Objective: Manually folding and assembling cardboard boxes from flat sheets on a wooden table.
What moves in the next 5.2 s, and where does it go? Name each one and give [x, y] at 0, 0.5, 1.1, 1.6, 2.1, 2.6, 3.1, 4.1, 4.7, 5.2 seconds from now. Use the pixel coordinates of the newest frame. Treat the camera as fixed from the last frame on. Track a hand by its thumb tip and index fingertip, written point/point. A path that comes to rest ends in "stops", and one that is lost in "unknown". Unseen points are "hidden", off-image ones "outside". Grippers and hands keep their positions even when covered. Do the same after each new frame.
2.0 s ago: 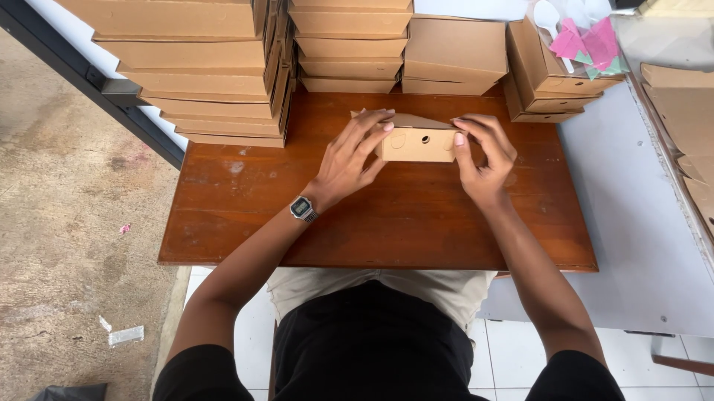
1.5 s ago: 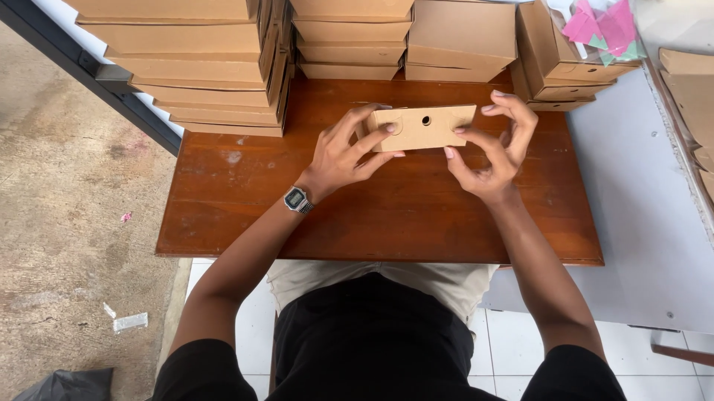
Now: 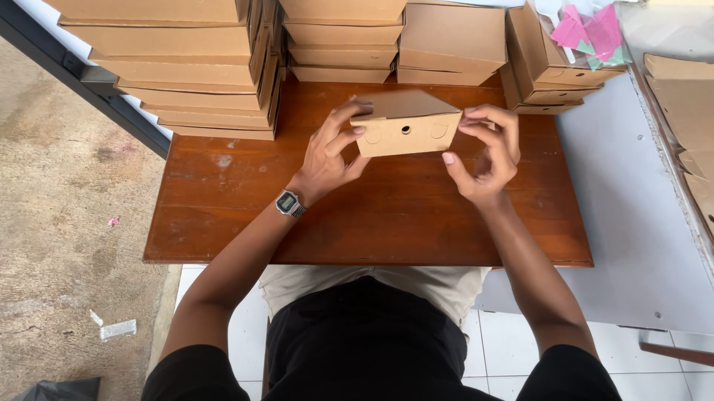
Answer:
folded brown cardboard box: [406, 123] [400, 108] [395, 120] [412, 131] [416, 136] [417, 137] [416, 133] [424, 129] [416, 132] [421, 135]
left hand: [379, 139]/[361, 129] [376, 132]/[387, 136] [395, 152]/[418, 155] [372, 138]/[386, 131] [381, 148]/[387, 137] [384, 151]/[381, 124] [382, 147]/[389, 142] [376, 138]/[372, 118] [371, 134]/[364, 145] [403, 171]/[379, 105]
right hand: [445, 150]/[462, 125] [459, 127]/[464, 118] [414, 169]/[417, 164] [454, 139]/[464, 117] [436, 158]/[446, 140] [441, 155]/[450, 129] [436, 155]/[437, 139] [443, 153]/[479, 119] [436, 159]/[461, 137] [457, 150]/[463, 127]

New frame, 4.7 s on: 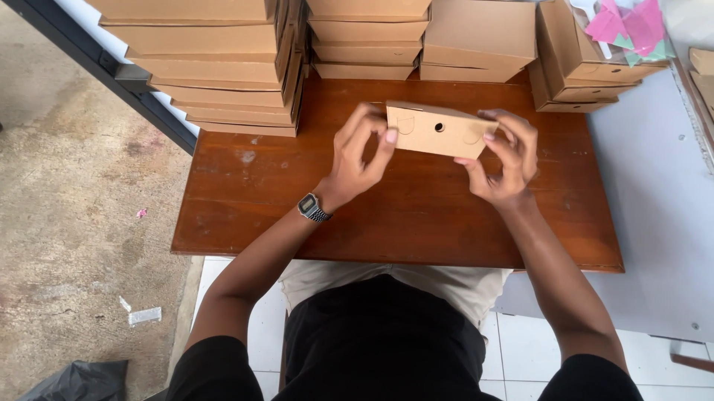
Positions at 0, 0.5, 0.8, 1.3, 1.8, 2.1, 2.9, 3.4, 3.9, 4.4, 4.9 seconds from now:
folded brown cardboard box: [438, 129] [444, 132] [449, 103] [443, 209] [466, 234] [456, 226] [440, 219] [424, 223] [422, 227] [413, 218] [410, 233]
left hand: [392, 131]/[385, 142] [424, 169]/[402, 102] [410, 140]/[379, 101] [399, 223]/[381, 197] [440, 283]/[426, 247] [426, 276]/[376, 225] [455, 264]/[455, 258] [406, 246]/[399, 215] [379, 239]/[403, 219] [334, 258]/[362, 240] [328, 198]/[353, 201]
right hand: [459, 157]/[486, 135] [481, 148]/[488, 124] [525, 131]/[536, 111] [507, 227]/[517, 204] [449, 254]/[452, 259] [502, 245]/[520, 214] [481, 280]/[516, 242] [461, 244]/[495, 225] [465, 236]/[492, 239] [415, 301]/[478, 273] [411, 279]/[425, 283]

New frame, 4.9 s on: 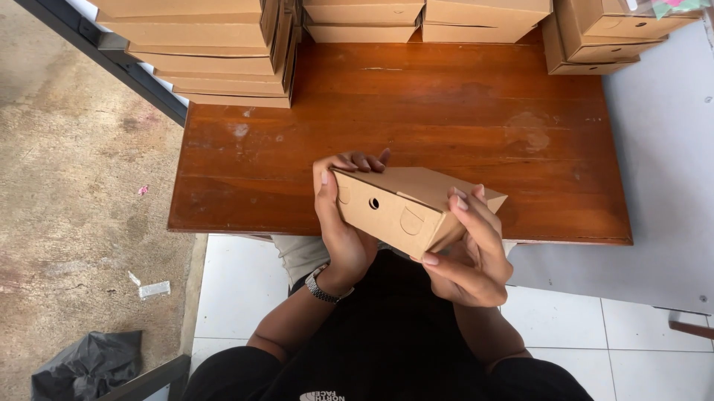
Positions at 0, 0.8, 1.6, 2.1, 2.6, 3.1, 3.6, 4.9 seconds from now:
folded brown cardboard box: [411, 208] [459, 206] [458, 193] [428, 158] [448, 146] [438, 165] [451, 171] [428, 168]
left hand: [322, 173]/[349, 175] [407, 237]/[386, 223] [399, 228]/[384, 191] [354, 185]/[344, 145] [409, 233]/[388, 170] [380, 220]/[362, 177] [355, 186]/[354, 121] [361, 168]/[337, 116]
right hand: [411, 255]/[426, 259] [488, 232]/[501, 234] [470, 222]/[539, 179] [430, 233]/[475, 214] [432, 197]/[470, 186] [489, 196]/[500, 184] [493, 198]/[576, 160] [493, 168]/[510, 152]

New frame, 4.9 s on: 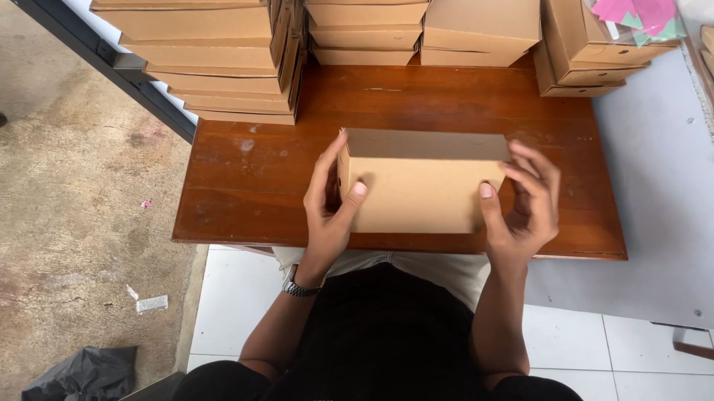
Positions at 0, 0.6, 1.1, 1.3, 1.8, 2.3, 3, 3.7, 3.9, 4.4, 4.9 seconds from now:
folded brown cardboard box: [424, 180] [433, 176] [418, 181] [418, 184] [417, 179] [452, 177] [432, 152] [428, 169] [431, 167] [416, 172] [434, 137]
left hand: [360, 180]/[338, 132] [361, 204]/[350, 117] [293, 166]/[340, 135] [327, 177]/[317, 118] [316, 170]/[314, 123] [397, 237]/[339, 132] [403, 198]/[348, 140] [378, 197]/[356, 151] [375, 193]/[356, 153] [379, 188]/[341, 141] [383, 192]/[337, 125]
right hand: [485, 181]/[501, 167] [485, 221]/[513, 173] [495, 197]/[504, 179] [493, 192]/[503, 173] [459, 220]/[509, 168] [502, 198]/[529, 164] [438, 194]/[513, 162] [509, 180]/[492, 202] [519, 180]/[529, 150] [489, 198]/[513, 173] [489, 183]/[510, 172]

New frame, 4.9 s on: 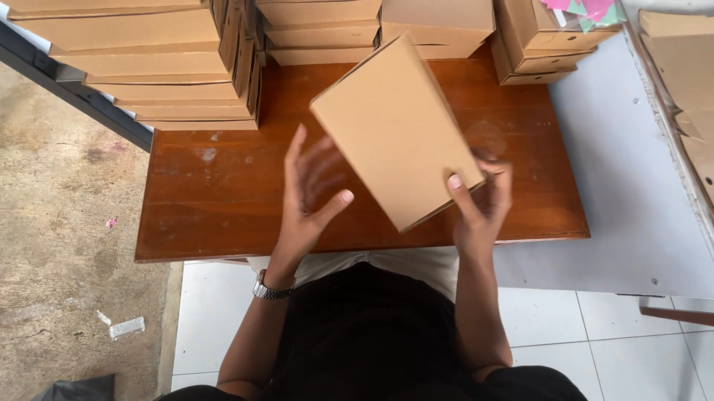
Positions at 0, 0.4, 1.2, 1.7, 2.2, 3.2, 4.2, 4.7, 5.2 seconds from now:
folded brown cardboard box: [397, 134] [368, 153] [369, 178] [369, 179] [366, 176] outside outside stops
left hand: [351, 194]/[297, 129] [352, 191]/[305, 130] [339, 174]/[338, 146] [338, 176]/[338, 148] [333, 173]/[331, 147] [355, 123]/[353, 107] [348, 129]/[350, 115] stops
right hand: [454, 176]/[474, 164] [442, 207]/[441, 173] [423, 20]/outside [431, 60]/outside [425, 58]/outside outside [478, 7]/outside [469, 9]/outside [463, 12]/outside

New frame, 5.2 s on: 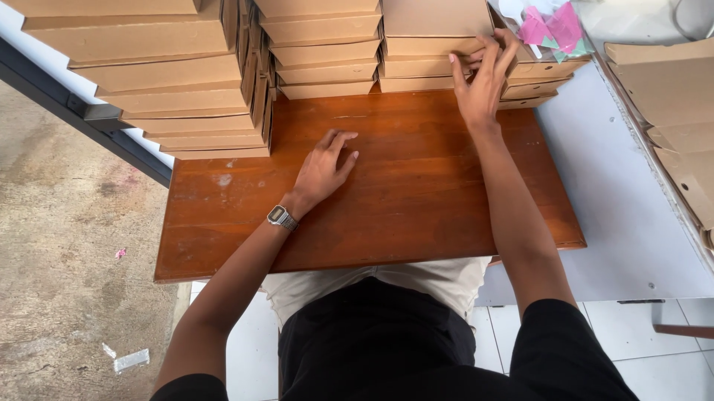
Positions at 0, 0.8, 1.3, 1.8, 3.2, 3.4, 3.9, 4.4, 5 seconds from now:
flat unfolded cardboard sheet: [672, 118] [672, 118] [672, 118] [672, 118] outside outside outside outside outside
left hand: [356, 155]/[355, 136] [355, 154]/[353, 136] [354, 155]/[354, 136] [371, 163]/[363, 145] [518, 202]/[526, 188] [630, 206]/[685, 182] [629, 206]/[688, 189] [621, 198]/[690, 172] [610, 184]/[701, 186]
right hand: [454, 50]/[475, 39] [458, 51]/[468, 30] [455, 54]/[461, 35] [640, 142]/[660, 142] [705, 150]/[711, 151] [704, 149]/[713, 147] [708, 178]/[694, 157] [707, 188]/[694, 161] [711, 189]/[696, 162]

